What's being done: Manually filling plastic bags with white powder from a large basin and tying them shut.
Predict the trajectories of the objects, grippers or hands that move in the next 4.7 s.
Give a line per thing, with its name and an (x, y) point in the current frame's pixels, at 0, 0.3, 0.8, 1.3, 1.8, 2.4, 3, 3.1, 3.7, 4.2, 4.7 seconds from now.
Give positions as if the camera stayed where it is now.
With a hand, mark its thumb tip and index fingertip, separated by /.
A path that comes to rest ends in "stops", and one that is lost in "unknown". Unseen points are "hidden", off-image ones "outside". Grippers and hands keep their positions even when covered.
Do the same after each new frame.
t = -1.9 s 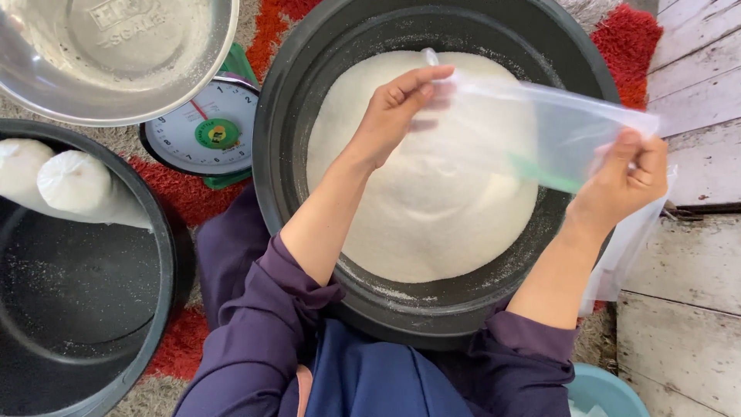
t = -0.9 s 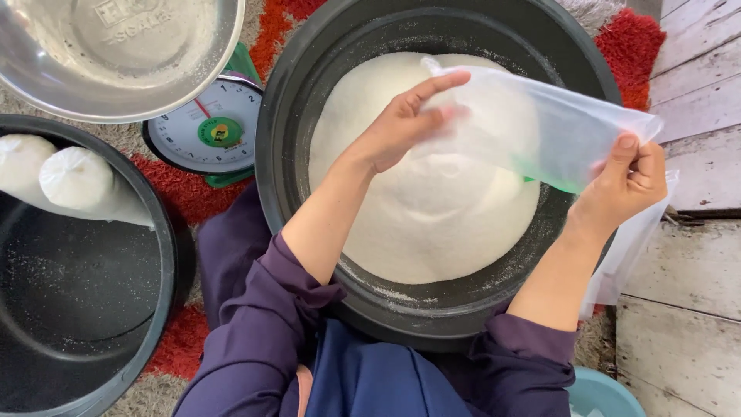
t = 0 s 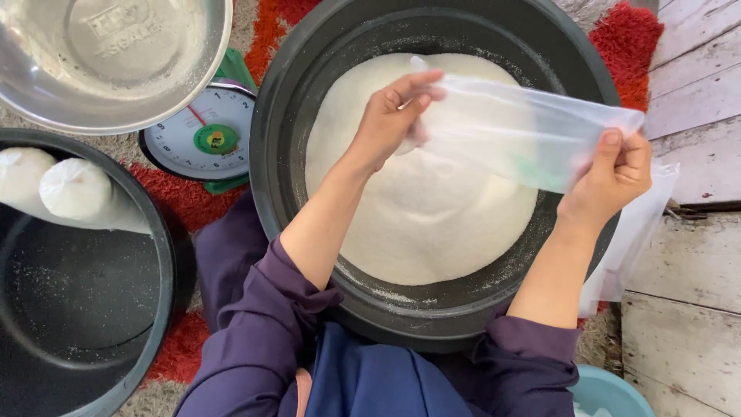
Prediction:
empty clear plastic bag: (527, 131) (517, 133) (523, 134) (528, 131) (543, 120) (540, 131) (530, 139) (545, 138) (646, 147) (646, 212) (623, 225)
left hand: (426, 102)/(439, 75) (447, 136)/(453, 92) (420, 81)/(434, 76) (442, 115)/(443, 82) (437, 115)/(442, 95) (442, 116)/(450, 99) (430, 97)/(439, 84) (433, 101)/(439, 90) (443, 92)/(449, 80) (450, 126)/(450, 82) (461, 108)/(469, 100)
right hand: (614, 133)/(610, 137) (612, 135)/(624, 111) (614, 136)/(603, 141) (619, 132)/(602, 144) (639, 135)/(616, 150) (641, 155)/(628, 154) (621, 151)/(619, 153) (651, 162)/(632, 168) (707, 189)/(725, 189) (663, 273)/(643, 265) (578, 145)/(563, 153)

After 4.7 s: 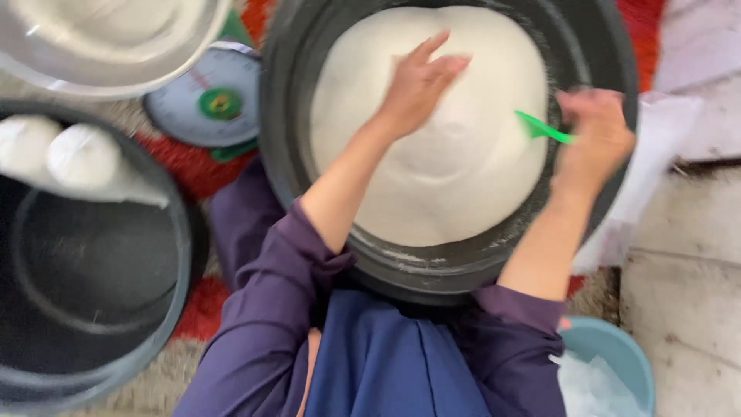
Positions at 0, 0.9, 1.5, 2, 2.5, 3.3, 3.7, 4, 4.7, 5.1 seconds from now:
plastic bag filled with white powder: (98, 168) (109, 178) (93, 209) (309, 168) (488, 118) (457, 124) (456, 128) (455, 129) (457, 130) (456, 135)
left hand: (458, 70)/(467, 61) (136, 182)/(61, 141) (90, 202)/(23, 179) (336, 198)/(319, 133) (482, 131)/(506, 92) (471, 114)/(471, 106) (475, 101)/(461, 102) (474, 98)/(459, 105) (446, 118)/(454, 113) (461, 120)/(462, 118)
right hand: (581, 101)/(566, 111) (485, 127)/(505, 87) (495, 124)/(508, 96) (511, 117)/(522, 94) (504, 121)/(507, 99) (469, 140)/(488, 91) (458, 137)/(487, 96) (471, 121)/(488, 99) (453, 134)/(475, 108) (475, 125)/(475, 113)

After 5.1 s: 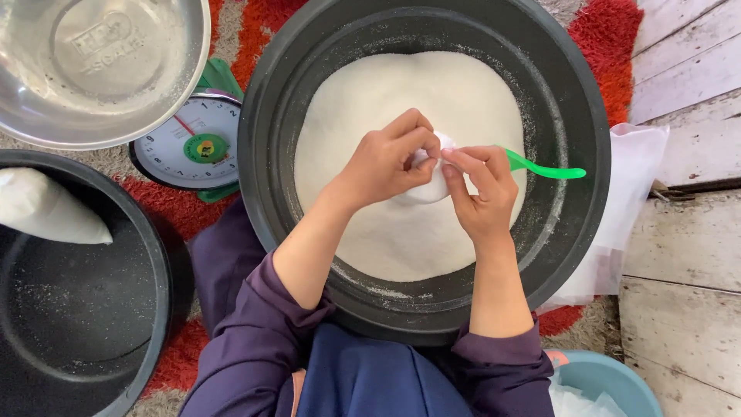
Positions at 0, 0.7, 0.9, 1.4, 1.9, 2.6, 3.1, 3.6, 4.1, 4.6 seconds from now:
plastic bag filled with white powder: (428, 170) (429, 175) (427, 176) (434, 178) (437, 181) (440, 182) (441, 184) (441, 180) (438, 178) (430, 177)
left hand: (431, 158)/(432, 156) (434, 164)/(436, 164) (432, 162)/(435, 167) (444, 168)/(442, 179) (445, 165)/(449, 169) (446, 167)/(446, 174) (449, 176)/(449, 172) (440, 167)/(440, 168) (435, 155)/(453, 144) (424, 142)/(429, 138)
right hand: (445, 162)/(444, 151) (445, 162)/(452, 165) (450, 163)/(465, 162) (453, 172)/(458, 157) (460, 172)/(465, 163) (464, 174)/(472, 163) (469, 173)/(480, 168) (470, 169)/(492, 160) (431, 177)/(462, 175) (449, 169)/(459, 178)

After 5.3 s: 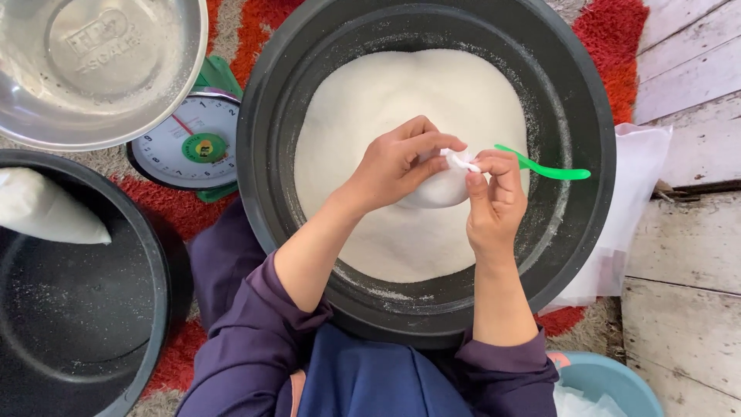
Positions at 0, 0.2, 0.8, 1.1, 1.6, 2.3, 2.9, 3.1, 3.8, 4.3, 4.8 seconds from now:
plastic bag filled with white powder: (439, 178) (439, 179) (432, 179) (429, 181) (425, 181) (444, 179) (447, 188) (448, 187) (466, 186) (472, 197) (474, 192)
left hand: (446, 161)/(460, 148) (446, 150)/(459, 146) (441, 151)/(457, 134) (446, 160)/(448, 152) (451, 146)/(459, 107) (468, 154)/(465, 152) (477, 153)/(462, 156) (461, 159)/(448, 166) (439, 181)/(426, 184) (464, 146)/(492, 170) (445, 229)/(470, 183)
right hand: (469, 169)/(471, 171) (472, 173)/(470, 173) (450, 170)/(454, 170) (465, 175)/(471, 168) (460, 180)/(464, 178) (478, 195)/(485, 193) (502, 205)/(510, 209) (536, 201)/(527, 196) (528, 172)/(528, 184) (464, 233)/(492, 181) (497, 234)/(499, 229)

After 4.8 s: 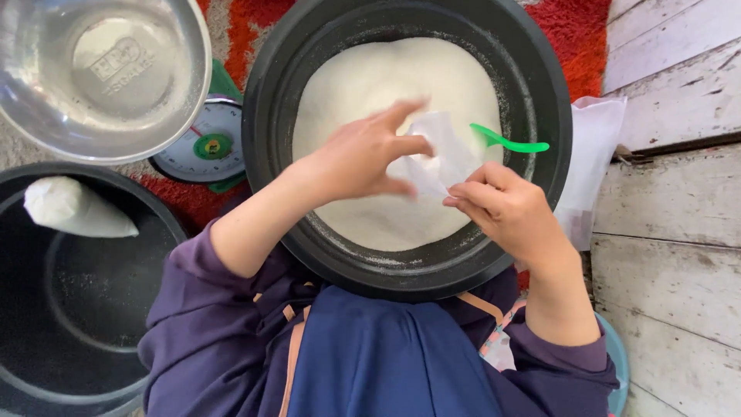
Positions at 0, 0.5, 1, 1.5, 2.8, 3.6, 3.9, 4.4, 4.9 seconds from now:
plastic bag filled with white powder: (431, 160) (412, 168) (418, 173) (422, 171) (420, 165) (408, 140) (409, 118) (430, 116) (427, 123)
left hand: (410, 195)/(426, 153) (403, 154)/(401, 154) (440, 163)/(430, 160) (439, 160)/(423, 157) (427, 151)/(436, 142) (409, 90)/(422, 112) (395, 84)/(409, 92) (365, 87)/(401, 117) (350, 94)/(386, 126)
right hand: (452, 194)/(453, 190) (460, 189)/(465, 185) (469, 186)/(472, 184) (471, 189)/(476, 187) (469, 174)/(478, 183) (438, 164)/(427, 134) (472, 145)/(489, 118) (468, 167)/(503, 127) (523, 133)/(471, 114)

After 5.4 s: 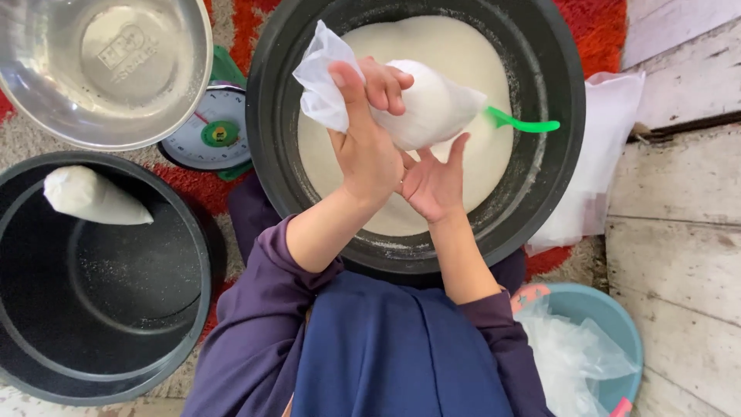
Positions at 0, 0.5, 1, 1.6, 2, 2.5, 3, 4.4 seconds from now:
plastic bag filled with white powder: (425, 107) (449, 119) (494, 133) (502, 136) (507, 138) (516, 135) (532, 130) (544, 134)
left hand: (337, 74)/(382, 108) (340, 110)/(379, 98) (378, 115)/(371, 100) (407, 126)/(398, 128) (391, 125)/(401, 104) (407, 102)/(416, 85) (403, 88)/(417, 78) (400, 125)/(425, 115)
right hand: (467, 137)/(408, 124) (529, 125)/(492, 112) (581, 144)/(551, 126) (588, 151)/(555, 130) (596, 154)/(563, 131) (600, 161)/(579, 130) (621, 164)/(609, 127) (624, 161)/(617, 124)

